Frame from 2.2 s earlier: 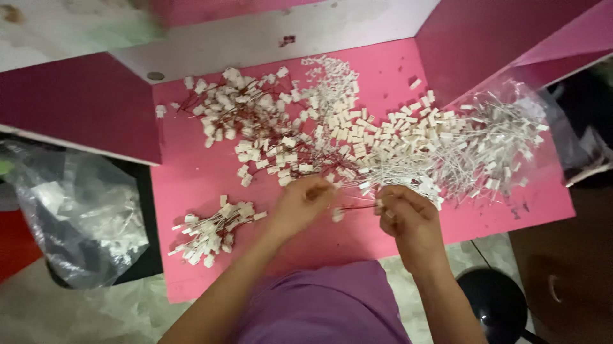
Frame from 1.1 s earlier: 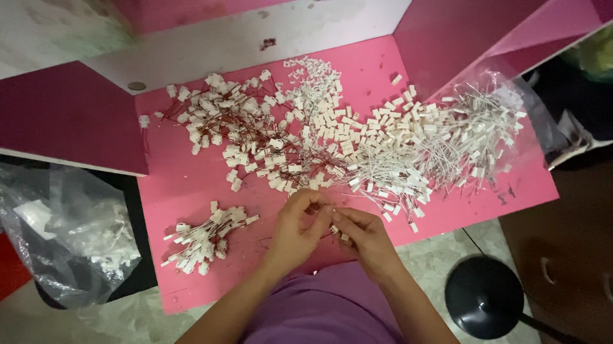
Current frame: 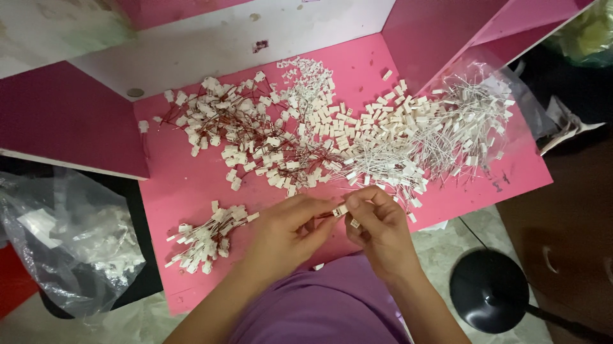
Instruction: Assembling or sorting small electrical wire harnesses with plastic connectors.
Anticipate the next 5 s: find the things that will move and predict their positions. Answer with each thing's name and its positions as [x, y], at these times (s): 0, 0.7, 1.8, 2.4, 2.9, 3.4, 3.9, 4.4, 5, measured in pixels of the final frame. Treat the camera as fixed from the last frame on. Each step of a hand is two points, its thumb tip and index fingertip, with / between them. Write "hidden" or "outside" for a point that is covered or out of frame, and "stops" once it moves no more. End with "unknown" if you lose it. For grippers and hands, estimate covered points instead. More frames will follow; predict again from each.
red-wire harness with white plug: [327, 215] [337, 216] [383, 252] [348, 277] [376, 293] [361, 281] [375, 248] [371, 244] [366, 245]
white-wire lead with small connector: hidden hidden hidden [336, 198] [340, 200] [328, 205] [327, 247] [352, 209] [348, 207]
white plastic connector housing: [340, 210] [343, 213] [400, 242] [353, 252] [369, 257] [364, 260] [391, 223] [384, 224] [376, 226]
left hand: [331, 224]/[338, 200] [333, 220]/[337, 204] [374, 210]/[371, 207] [335, 206]/[343, 212] [341, 215]/[350, 214] [329, 177]/[333, 176] [355, 221]/[352, 223] [353, 209]/[357, 209] [344, 208]/[349, 211]
right hand: [354, 200]/[350, 202] [355, 207]/[353, 211] [403, 223]/[397, 233] [342, 230]/[329, 235] [352, 229]/[348, 246] [344, 236]/[330, 222] [381, 191]/[373, 184] [374, 193]/[372, 198] [367, 196]/[362, 198]

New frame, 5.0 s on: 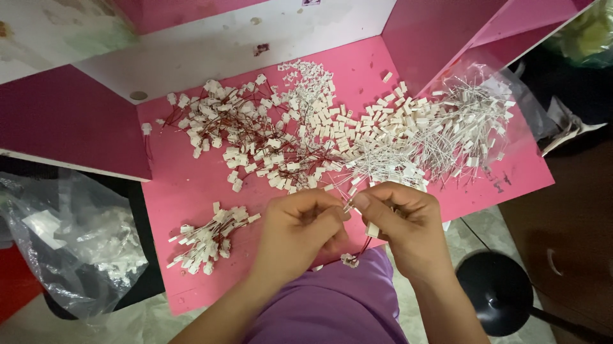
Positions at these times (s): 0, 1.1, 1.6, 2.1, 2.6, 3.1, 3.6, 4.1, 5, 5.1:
red-wire harness with white plug: [363, 249] [346, 224] [342, 221] [341, 219] [337, 218] [344, 223] [327, 234] [313, 228] [313, 215] [311, 216]
white-wire lead with small connector: [345, 211] [346, 226] [342, 224] [338, 228] [335, 232] [332, 234] [314, 240] [312, 227] [313, 217] [312, 218]
white plastic connector housing: [373, 230] [361, 214] [353, 215] [343, 217] [339, 214] [360, 216] [335, 224] [334, 219] [328, 207] [325, 208]
left hand: [341, 212]/[346, 216] [337, 238]/[332, 244] [340, 229]/[334, 237] [338, 224]/[330, 230] [332, 218]/[330, 226] [278, 200]/[279, 198] [283, 202]/[279, 202] [316, 206]/[320, 195] [326, 216]/[326, 201] [324, 215]/[323, 202]
right hand: [363, 200]/[359, 202] [365, 193]/[358, 203] [352, 200]/[350, 201] [347, 200]/[342, 205] [342, 196]/[335, 205] [360, 197]/[355, 214] [328, 211]/[327, 219] [332, 203]/[322, 205] [340, 199]/[337, 202] [336, 201]/[334, 203]

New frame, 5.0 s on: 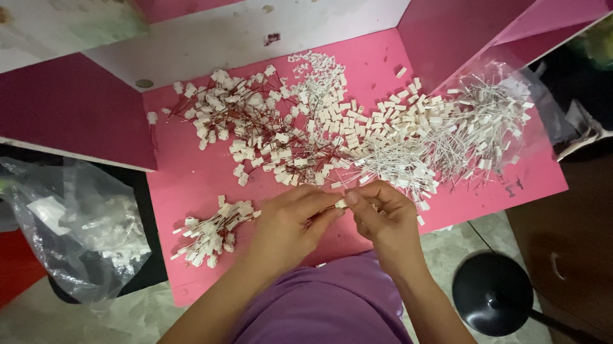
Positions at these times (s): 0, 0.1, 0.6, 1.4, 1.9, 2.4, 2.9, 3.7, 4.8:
red-wire harness with white plug: [326, 210] [324, 211] [222, 215] hidden hidden hidden hidden hidden hidden
white-wire lead with small connector: [326, 212] [324, 213] [222, 217] hidden hidden hidden hidden hidden hidden
second red-wire harness with white plug: hidden hidden hidden [291, 202] [301, 220] [312, 217] [332, 206] [332, 217] [325, 218]
second white plastic connector housing: hidden hidden hidden [308, 225] hidden hidden hidden [367, 206] [337, 213]
left hand: [339, 212]/[340, 197] [337, 211]/[337, 198] [221, 211]/[214, 205] [287, 206]/[286, 202] [304, 184]/[308, 181] [319, 200]/[328, 199] [327, 214]/[336, 206] [319, 227]/[323, 231] [317, 228]/[315, 234]
right hand: [354, 196]/[350, 198] [350, 197]/[347, 199] [364, 196]/[355, 194] [297, 201]/[290, 210] [303, 224]/[297, 227] [351, 201]/[341, 190] [342, 201]/[339, 206] [355, 209]/[346, 198] [353, 210]/[338, 197]

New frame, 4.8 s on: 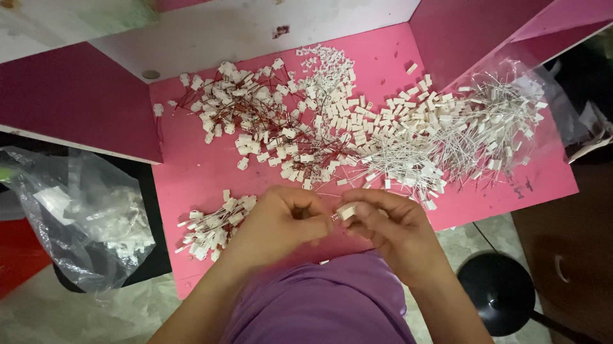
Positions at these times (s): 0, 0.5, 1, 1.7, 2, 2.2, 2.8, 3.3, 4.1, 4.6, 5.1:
second red-wire harness with white plug: [335, 217] [332, 215] [330, 221] [350, 213] [336, 214] [331, 224] [327, 216] [333, 195] [333, 197] [357, 210] [347, 220]
second white-wire lead with small connector: [326, 194] [326, 194] [326, 194] [326, 194] [326, 194] hidden hidden hidden hidden [301, 198] [333, 208]
second white plastic connector housing: [348, 212] [341, 213] [352, 207] [370, 202] [351, 200] [348, 201] [346, 200] [351, 190] [346, 192] [377, 199] [367, 201]
left hand: [327, 227]/[324, 233] [325, 222]/[327, 225] [326, 219]/[333, 219] [314, 181]/[313, 178] [335, 180]/[338, 170] [344, 181]/[350, 173] [341, 197]/[348, 183] [345, 197]/[345, 185] [344, 198]/[344, 186] [319, 183]/[315, 182] [337, 202]/[340, 201]
right hand: [364, 210]/[349, 196] [353, 208]/[342, 201] [364, 204]/[353, 199] [379, 190]/[370, 192] [355, 188]/[346, 192] [354, 189]/[345, 193] [352, 189]/[345, 192] [363, 180]/[362, 186] [355, 183]/[353, 187] [383, 184]/[376, 194] [368, 183]/[358, 187]

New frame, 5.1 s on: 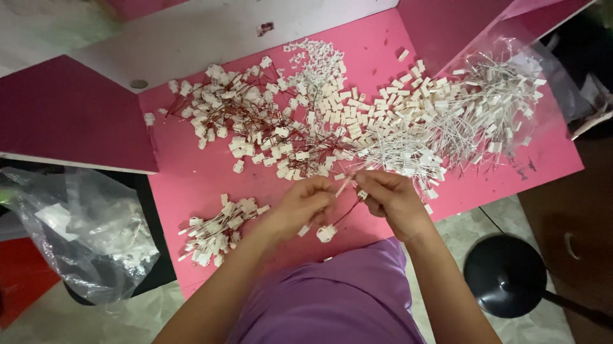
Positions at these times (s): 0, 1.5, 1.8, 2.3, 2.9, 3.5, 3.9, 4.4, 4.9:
second red-wire harness with white plug: [343, 216] [343, 195] [341, 187] [333, 181] [335, 188] [333, 184] stops
second white-wire lead with small connector: [326, 205] [333, 185] [336, 177] [324, 166] [328, 170] [335, 181] [336, 180] [330, 183] [328, 185]
second white plastic connector housing: [362, 195] [361, 184] [355, 179] [342, 174] [347, 180] [351, 178] [350, 177] [343, 179] [341, 181]
left hand: [332, 198]/[335, 196] [346, 190]/[345, 180] [346, 180]/[343, 175] [330, 173]/[329, 172] [331, 177]/[336, 167] [325, 186]/[312, 191] [324, 189]/[314, 191] [331, 186]/[325, 183] [332, 188]/[328, 181]
right hand: [362, 177]/[352, 181] [365, 164]/[359, 179] [361, 158]/[354, 177] [346, 151]/[337, 166] [354, 158]/[341, 157] [365, 162]/[356, 170] [361, 159]/[353, 170] [350, 162]/[343, 171] [347, 165]/[337, 173]

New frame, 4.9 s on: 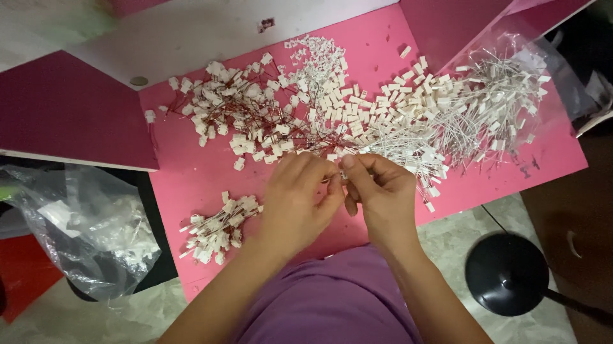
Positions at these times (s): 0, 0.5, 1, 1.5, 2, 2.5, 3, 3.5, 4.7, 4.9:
second red-wire harness with white plug: [333, 179] [330, 185] [358, 199] [339, 198] [337, 200] [321, 202] [324, 201] [330, 197] [320, 197] [234, 201]
second white-wire lead with small connector: [331, 179] [325, 189] [348, 205] [331, 200] [330, 201] [311, 203] [318, 200] [329, 196] [320, 199] [234, 203]
second white plastic connector housing: [344, 176] [348, 179] [382, 190] [352, 192] [348, 194] [339, 195] [347, 193] [350, 189] [332, 193] [247, 192]
left hand: [335, 182]/[331, 175] [312, 161]/[317, 157] [310, 177]/[310, 171] [305, 181]/[302, 173] [300, 178]/[301, 173] [331, 176]/[337, 178] [338, 174]/[344, 175] [341, 182]/[340, 170] [328, 200]/[332, 189] [243, 195]/[240, 191]
right hand: [350, 160]/[340, 167] [350, 163]/[346, 175] [387, 175]/[378, 185] [354, 181]/[349, 190] [349, 182]/[348, 193] [339, 185]/[333, 189] [348, 180]/[340, 184] [354, 178]/[349, 187] [340, 188]/[337, 188] [378, 187]/[374, 187]

